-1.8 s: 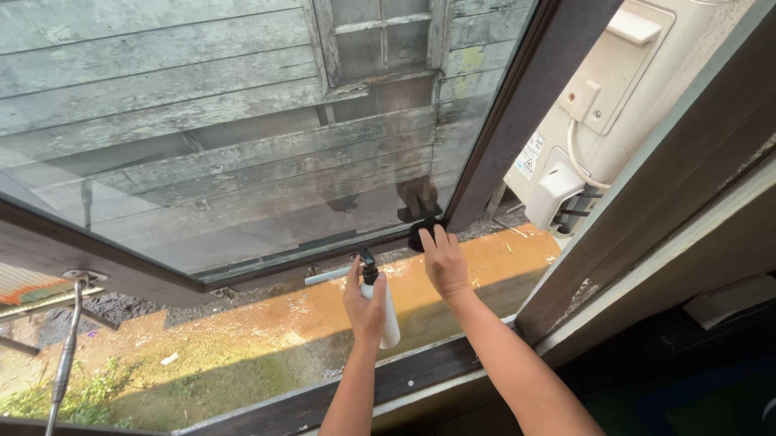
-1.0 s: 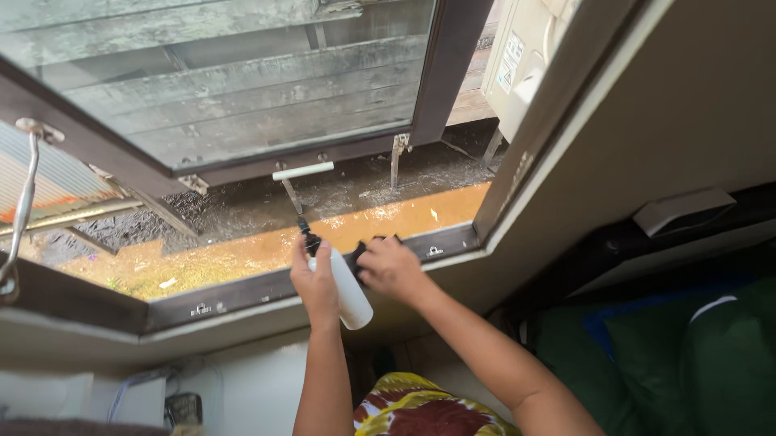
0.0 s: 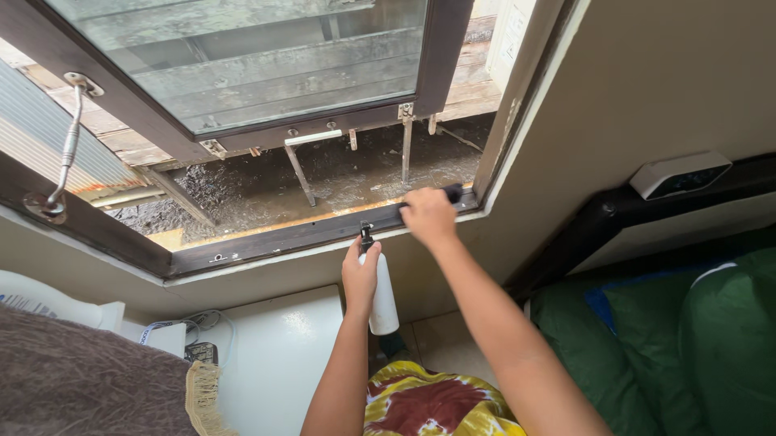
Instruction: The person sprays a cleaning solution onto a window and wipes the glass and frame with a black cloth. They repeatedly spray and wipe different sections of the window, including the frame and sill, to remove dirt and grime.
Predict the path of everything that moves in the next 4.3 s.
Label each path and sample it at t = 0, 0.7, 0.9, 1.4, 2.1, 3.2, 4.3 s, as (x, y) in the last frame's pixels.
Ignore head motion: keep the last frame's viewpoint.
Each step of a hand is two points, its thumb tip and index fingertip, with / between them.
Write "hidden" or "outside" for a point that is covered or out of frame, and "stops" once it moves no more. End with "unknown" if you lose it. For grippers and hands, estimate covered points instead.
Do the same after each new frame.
white spray bottle with black nozzle: (380, 287) (363, 289) (349, 289) (361, 290) (381, 287) (381, 285) (364, 291)
black cloth: (429, 202) (383, 217) (370, 216) (394, 211) (449, 202) (446, 201) (398, 225)
left hand: (376, 244)/(366, 235) (355, 244)/(345, 239) (340, 246)/(333, 241) (357, 246)/(351, 240) (383, 243)/(374, 236) (382, 243)/(373, 235) (360, 248)/(354, 241)
right hand: (407, 207)/(410, 199) (362, 220)/(364, 212) (355, 222)/(355, 215) (375, 216)/(376, 210) (442, 193)/(445, 191) (440, 202)/(438, 192) (388, 223)/(393, 216)

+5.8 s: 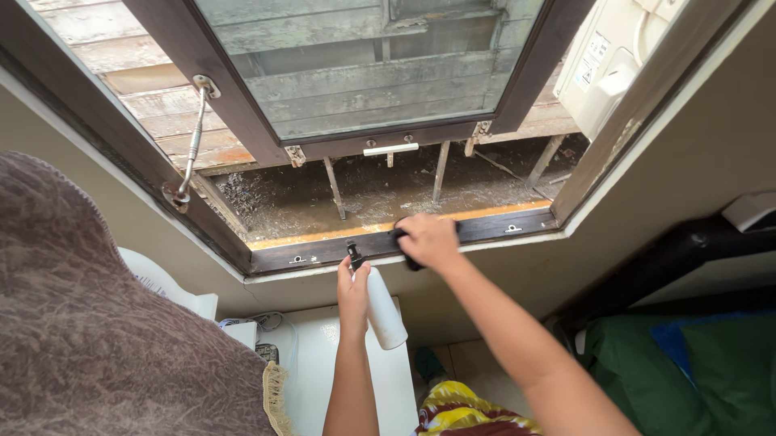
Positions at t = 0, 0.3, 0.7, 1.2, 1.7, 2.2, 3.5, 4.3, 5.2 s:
white spray bottle with black nozzle: (378, 302) (383, 302) (376, 299) (343, 305) (351, 296) (317, 300) (282, 303) (388, 302) (444, 303)
black cloth: (418, 241) (427, 231) (415, 236) (352, 246) (397, 234) (321, 239) (271, 247) (403, 237) (514, 219)
left hand: (365, 265)/(356, 255) (376, 258)/(368, 252) (373, 253)/(368, 252) (324, 263)/(328, 257) (340, 251)/(334, 250) (298, 258)/(288, 255) (254, 268)/(244, 269) (377, 257)/(365, 255) (444, 258)/(425, 252)
right hand: (402, 238)/(401, 227) (405, 231)/(405, 223) (398, 236)/(396, 226) (334, 249)/(333, 236) (379, 235)/(378, 224) (304, 241)/(302, 230) (259, 250)/(258, 239) (380, 251)/(391, 231) (503, 210)/(514, 205)

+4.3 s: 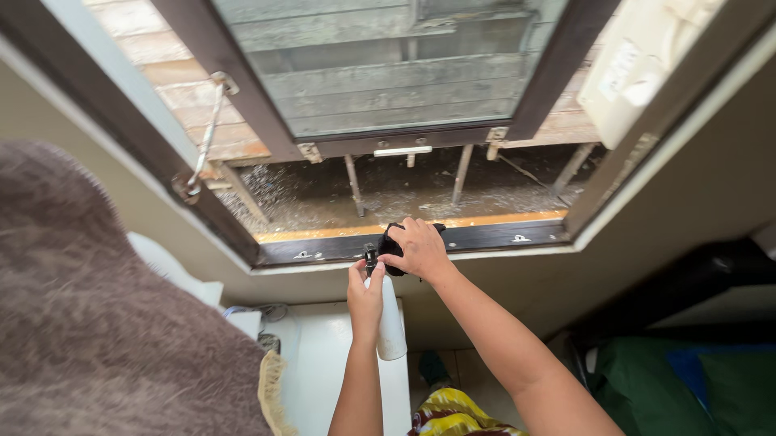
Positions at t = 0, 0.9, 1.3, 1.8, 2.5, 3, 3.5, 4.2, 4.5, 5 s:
white spray bottle with black nozzle: (387, 310) (443, 315) (471, 301) (479, 287) (427, 199) (392, 144) (374, 148) (366, 142) (349, 144) (315, 142)
black cloth: (405, 246) (521, 233) (524, 241) (516, 230) (509, 111) (498, 76) (447, 116) (422, 107) (490, 85) (364, 86)
left hand: (378, 265)/(366, 261) (445, 269)/(427, 262) (476, 257)/(458, 248) (484, 241)/(463, 231) (426, 161)/(418, 155) (393, 109)/(385, 104) (373, 113)/(365, 107) (365, 107)/(358, 100) (348, 108)/(340, 100) (306, 108)/(294, 100)
right hand: (381, 259)/(393, 239) (510, 224)/(520, 219) (513, 229)/(524, 222) (505, 223)/(515, 216) (486, 119)/(504, 103) (489, 80)/(509, 61) (431, 132)/(433, 120) (411, 117)/(407, 107) (477, 91)/(494, 70) (358, 92)/(343, 79)

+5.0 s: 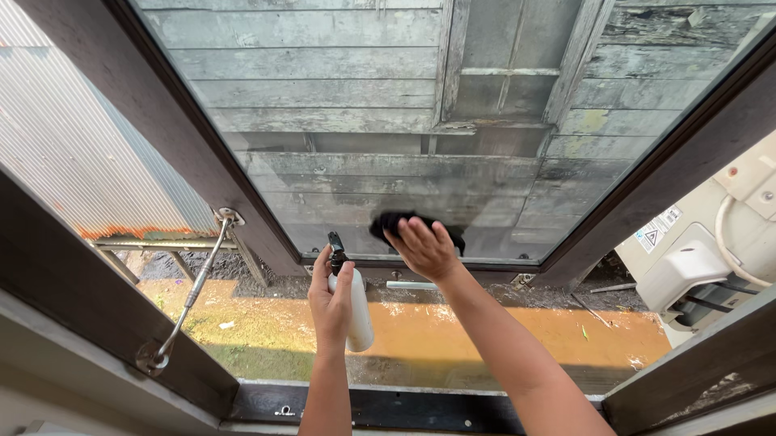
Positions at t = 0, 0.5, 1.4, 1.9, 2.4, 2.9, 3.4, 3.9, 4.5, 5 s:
white spray bottle with black nozzle: (353, 300) (342, 303) (303, 305) (307, 312) (301, 316) (315, 324) (307, 321) (314, 295) (386, 280) (433, 274)
black cloth: (412, 233) (485, 189) (404, 173) (384, 247) (340, 204) (349, 249) (367, 254) (340, 212) (462, 195) (564, 212)
left hand: (348, 264)/(335, 247) (335, 268)/(320, 251) (290, 271)/(274, 253) (295, 276)/(280, 259) (287, 283)/(269, 268) (307, 287)/(291, 272) (292, 286)/(276, 271) (295, 260)/(277, 242) (377, 241)/(358, 219) (436, 237)/(423, 213)
right hand: (403, 236)/(391, 226) (453, 203)/(483, 184) (384, 187)/(386, 173) (370, 255)/(347, 247) (329, 206)/(308, 194) (335, 269)/(324, 261) (353, 270)/(340, 262) (314, 231)/(299, 215) (450, 199)/(446, 184) (538, 216)/(566, 200)

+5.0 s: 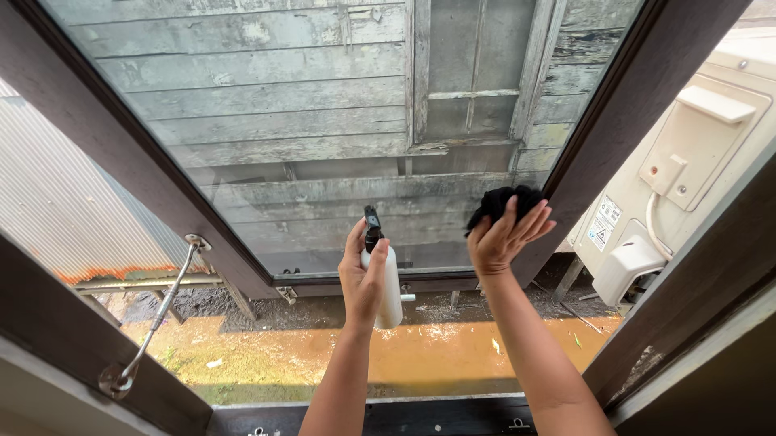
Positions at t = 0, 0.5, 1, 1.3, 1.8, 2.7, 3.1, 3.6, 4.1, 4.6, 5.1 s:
white spray bottle with black nozzle: (383, 276) (355, 277) (331, 261) (345, 269) (306, 268) (258, 284) (254, 295) (242, 304) (245, 306) (300, 285) (344, 259)
black cloth: (508, 211) (483, 225) (431, 149) (411, 219) (441, 138) (383, 127) (285, 198) (360, 200) (276, 218) (372, 235) (521, 178)
left hand: (383, 241)/(371, 220) (353, 242)/(342, 222) (323, 227)/(310, 205) (338, 233)/(325, 212) (294, 234)/(277, 213) (239, 251)/(219, 232) (232, 261)/(212, 245) (220, 269)/(200, 253) (224, 272)/(206, 255) (290, 249)/(273, 231) (347, 223)/(331, 197)
right hand: (486, 216)/(508, 199) (465, 224)/(486, 206) (414, 162)/(432, 133) (401, 221)/(392, 208) (417, 154)/(441, 123) (364, 143)/(372, 109) (271, 205)/(240, 185) (341, 203)/(324, 185) (251, 230)/(225, 210) (359, 240)/(338, 230) (505, 178)/(534, 153)

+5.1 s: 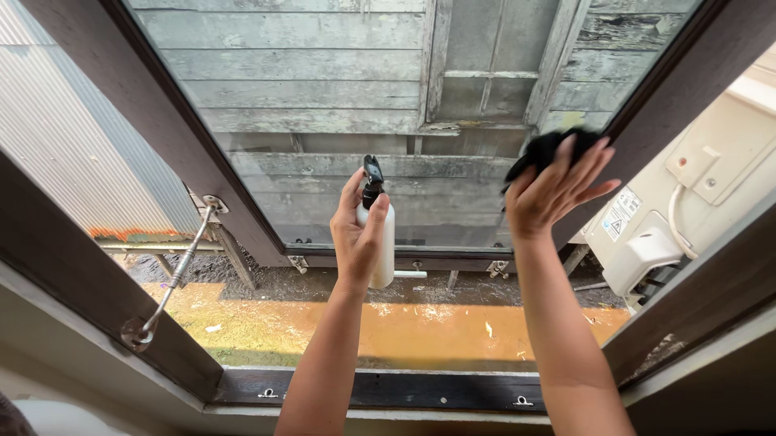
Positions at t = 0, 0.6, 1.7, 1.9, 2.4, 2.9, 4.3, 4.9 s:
white spray bottle with black nozzle: (378, 231) (324, 223) (283, 237) (290, 240) (280, 241) (266, 260) (381, 224) (387, 218)
black cloth: (554, 161) (389, 123) (325, 122) (361, 167) (382, 74) (288, 170) (489, 113) (602, 47)
left hand: (384, 196)/(367, 170) (314, 189)/(293, 165) (264, 202)/(243, 182) (272, 204)/(250, 185) (261, 206)/(233, 185) (242, 227)/(223, 210) (396, 207)/(315, 162) (398, 212)/(338, 150)
right hand: (538, 160)/(570, 136) (372, 133)/(365, 100) (311, 129)/(282, 99) (342, 170)/(318, 151) (358, 87)/(355, 44) (262, 183)/(244, 159) (463, 124)/(484, 88) (563, 44)/(629, 5)

